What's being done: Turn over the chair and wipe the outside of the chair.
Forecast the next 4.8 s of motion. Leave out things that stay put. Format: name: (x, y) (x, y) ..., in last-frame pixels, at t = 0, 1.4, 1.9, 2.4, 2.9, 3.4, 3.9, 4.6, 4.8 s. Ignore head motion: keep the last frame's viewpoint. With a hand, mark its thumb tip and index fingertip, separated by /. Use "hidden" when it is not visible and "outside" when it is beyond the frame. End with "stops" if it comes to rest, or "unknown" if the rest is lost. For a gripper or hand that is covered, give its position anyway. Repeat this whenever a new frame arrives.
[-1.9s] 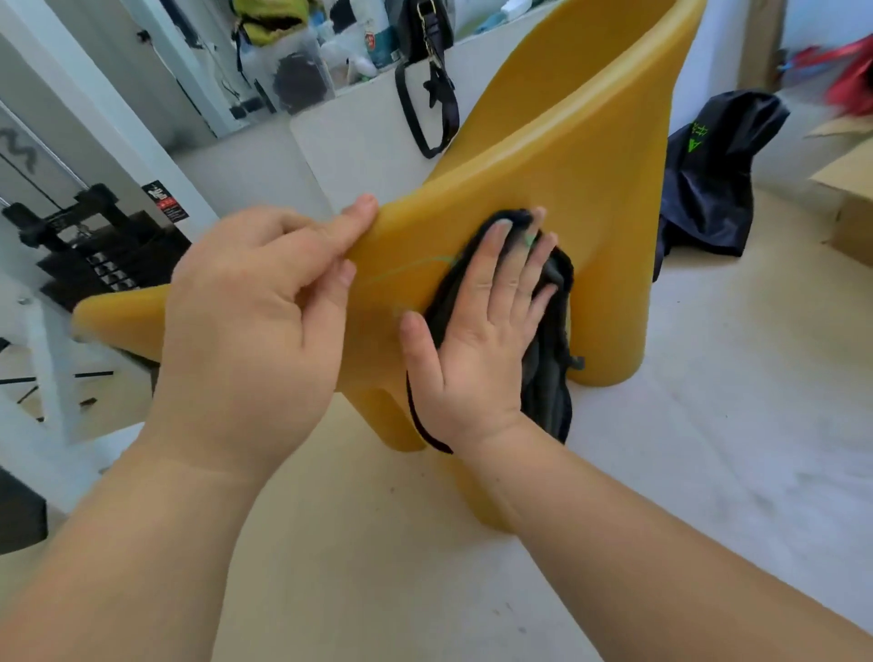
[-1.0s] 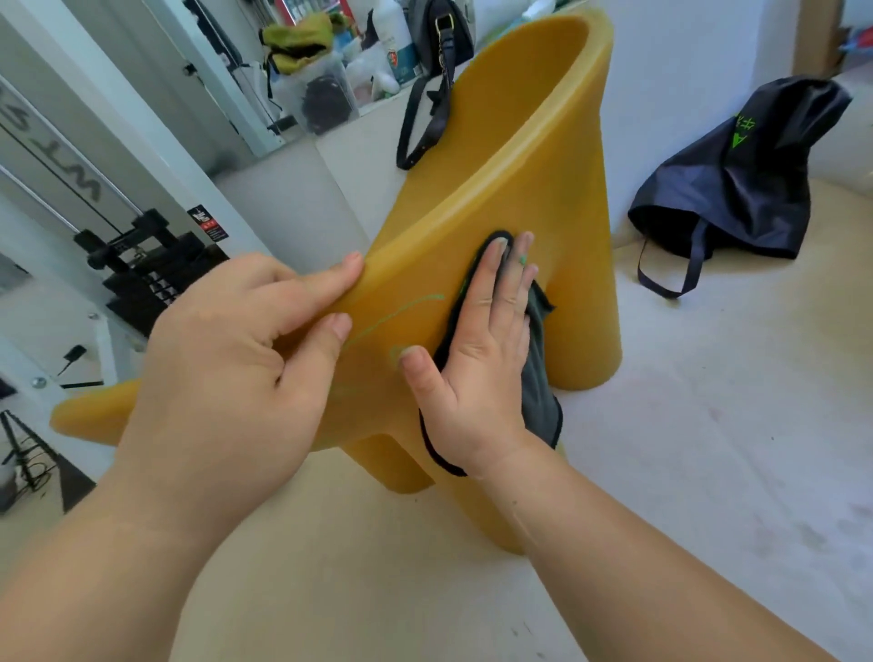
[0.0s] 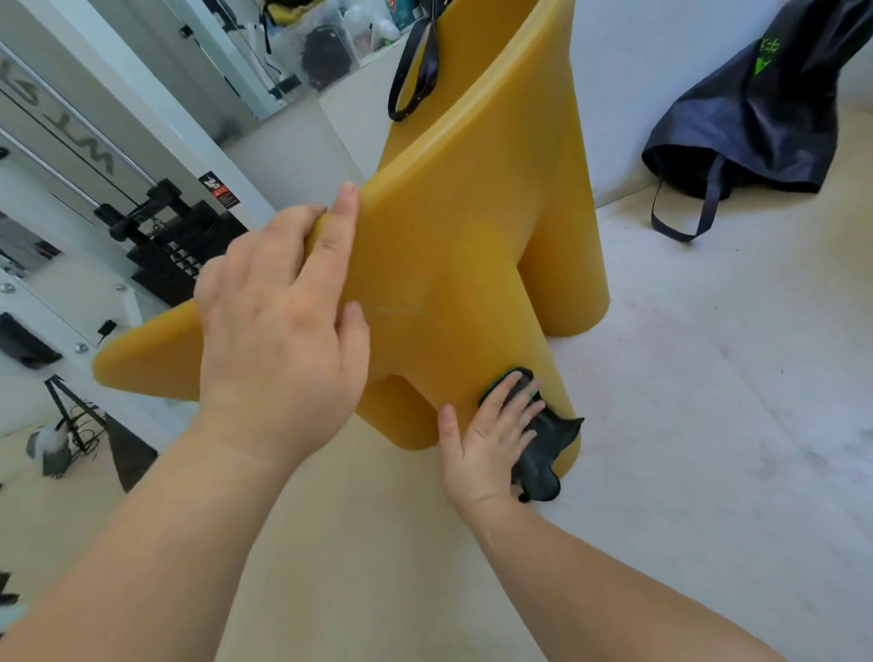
yellow plastic chair: (430, 239) (494, 205) (477, 192) (422, 209) (286, 268) (227, 245) (249, 276) (303, 315) (324, 305)
dark grey rag: (535, 434) (572, 341) (537, 270) (456, 291) (354, 371) (249, 398) (261, 441) (283, 471) (432, 417)
left hand: (353, 300)/(334, 199) (469, 272)/(425, 153) (372, 267)/(336, 163) (234, 281)/(263, 271) (131, 314)/(180, 275) (165, 306)/(229, 256) (170, 312)/(213, 268) (195, 319)/(226, 273) (261, 288)/(302, 232)
right hand: (458, 399)/(525, 374) (492, 296)/(517, 248) (456, 240)/(480, 173) (358, 253)/(431, 176) (270, 329)/(379, 259) (163, 357)/(310, 293) (163, 404)/(281, 351) (189, 397)/(319, 354) (432, 293)/(483, 264)

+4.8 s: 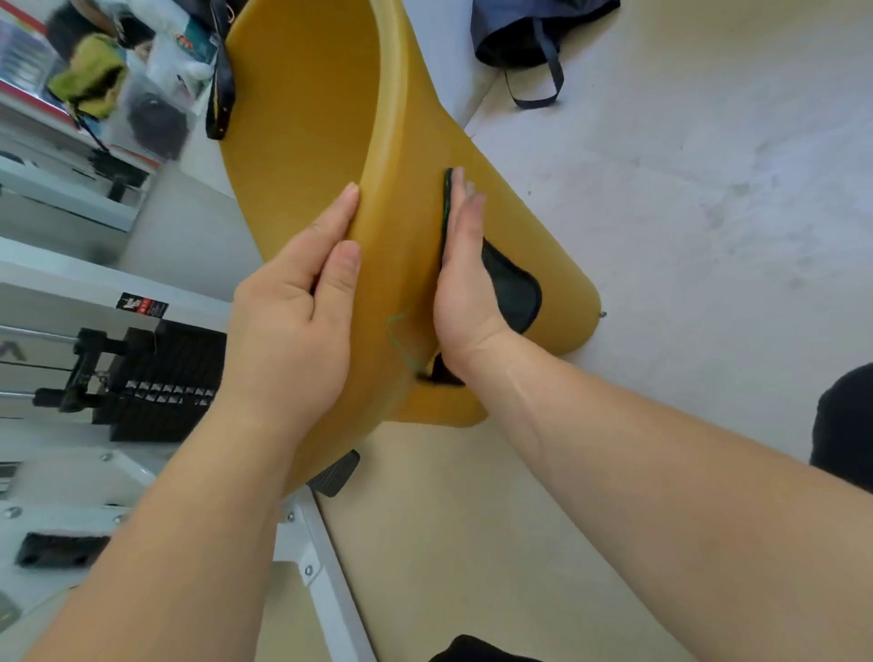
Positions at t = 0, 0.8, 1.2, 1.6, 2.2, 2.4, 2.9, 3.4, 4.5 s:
yellow plastic chair: (396, 225) (413, 207) (427, 200) (430, 175) (426, 184) (434, 185) (470, 195) (478, 189) (475, 225)
dark grey rag: (498, 287) (473, 384) (528, 269) (535, 226) (490, 332) (542, 297) (522, 386) (490, 404) (543, 339)
left hand: (344, 242)/(349, 181) (343, 241)/(351, 182) (346, 239)/(357, 178) (346, 240)/(354, 180) (356, 225)/(362, 164) (401, 146)/(400, 93) (427, 93)/(420, 48) (426, 92)/(421, 50) (442, 108)/(424, 35)
right hand: (455, 178)/(457, 162) (409, 330)/(439, 289) (466, 202)/(483, 178) (478, 157)/(470, 125) (432, 304)/(420, 265) (479, 278)/(456, 190) (456, 362)/(484, 266) (513, 266)/(501, 250) (493, 302)/(506, 241)

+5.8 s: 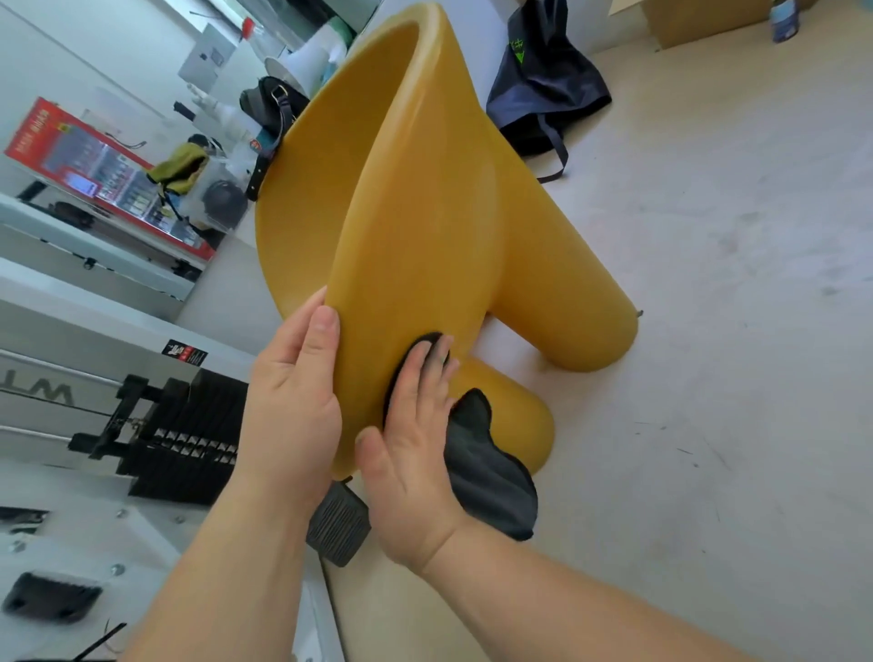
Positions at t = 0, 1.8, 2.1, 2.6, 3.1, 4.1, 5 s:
yellow plastic chair: (423, 246) (434, 286) (432, 278) (423, 258) (413, 254) (413, 291) (379, 313)
dark grey rag: (471, 450) (359, 500) (511, 411) (514, 373) (490, 359) (497, 415) (475, 305)
left hand: (323, 299)/(340, 280) (314, 349)/(333, 357) (319, 347)/(337, 350) (315, 343)/(331, 344) (315, 346)/(332, 348) (299, 348)/(293, 265) (312, 300)/(295, 226)
right hand: (361, 413)/(430, 338) (435, 374)/(424, 363) (466, 307)/(477, 293) (456, 268)/(473, 243) (431, 285)/(455, 242) (439, 333)/(447, 321) (384, 222)/(401, 185)

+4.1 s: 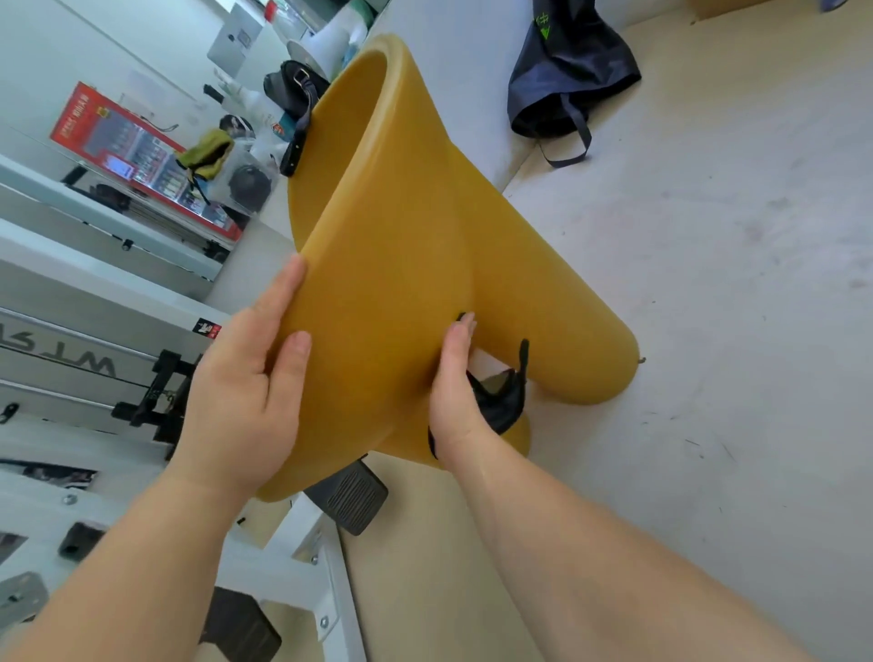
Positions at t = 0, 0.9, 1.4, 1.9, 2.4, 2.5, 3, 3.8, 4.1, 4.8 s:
yellow plastic chair: (409, 280) (376, 299) (360, 306) (377, 305) (325, 293) (312, 288) (305, 273) (355, 284) (377, 325) (367, 258)
dark grey rag: (494, 399) (471, 293) (472, 301) (480, 360) (411, 296) (418, 291) (412, 138) hidden hidden outside
left hand: (303, 330)/(297, 254) (315, 287)/(301, 217) (304, 287)/(297, 235) (301, 351)/(279, 257) (302, 385)/(276, 285) (305, 378)/(278, 269) (340, 218)/(357, 135) (343, 149)/(375, 84) (340, 135)/(346, 79) (385, 66)/(390, 71)
right hand: (438, 319)/(451, 307) (382, 214)/(404, 176) (368, 256)/(392, 197) (374, 345)/(403, 285) (311, 270)/(363, 222) (312, 253)/(365, 208) (400, 156)/(410, 114) (464, 13)/outside (480, 35)/(517, 5) (490, 20)/outside

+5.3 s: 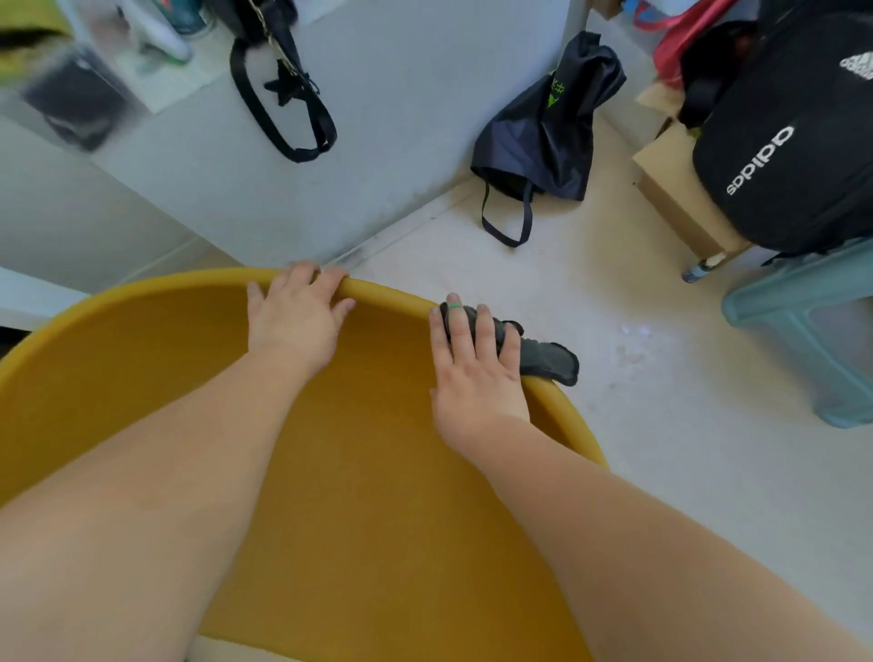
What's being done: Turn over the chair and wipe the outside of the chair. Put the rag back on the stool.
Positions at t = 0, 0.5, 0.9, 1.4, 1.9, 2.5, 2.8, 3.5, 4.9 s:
yellow plastic chair: (327, 478) (272, 429) (260, 375) (271, 328) (240, 294) (224, 301) stops
dark grey rag: (521, 351) (432, 269) (380, 193) (341, 123) (300, 81) outside outside outside hidden
left hand: (349, 295)/(340, 271) (237, 296)/(209, 225) (218, 236)/(198, 179) (200, 201)/(158, 148) (180, 183)/(129, 112) (186, 135)/(150, 92) outside outside unknown
right hand: (438, 371)/(443, 299) (343, 316)/(368, 236) (307, 257)/(311, 173) (290, 209)/(264, 124) (254, 171)/(227, 81) (184, 91)/(159, 22) outside outside unknown

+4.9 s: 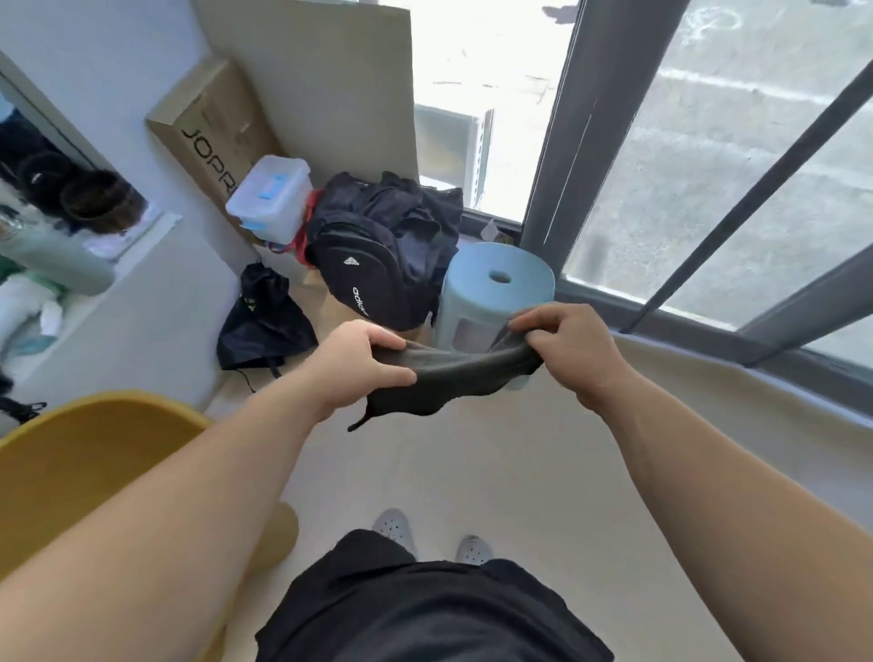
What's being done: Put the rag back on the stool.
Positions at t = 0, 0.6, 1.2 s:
dark grey rag: (447, 374) (470, 237) (490, 202)
left hand: (411, 373)/(411, 349) (428, 219)/(429, 219) (495, 193)/(495, 200)
right hand: (532, 338)/(508, 332) (538, 239)/(537, 233) (500, 189)/(485, 202)

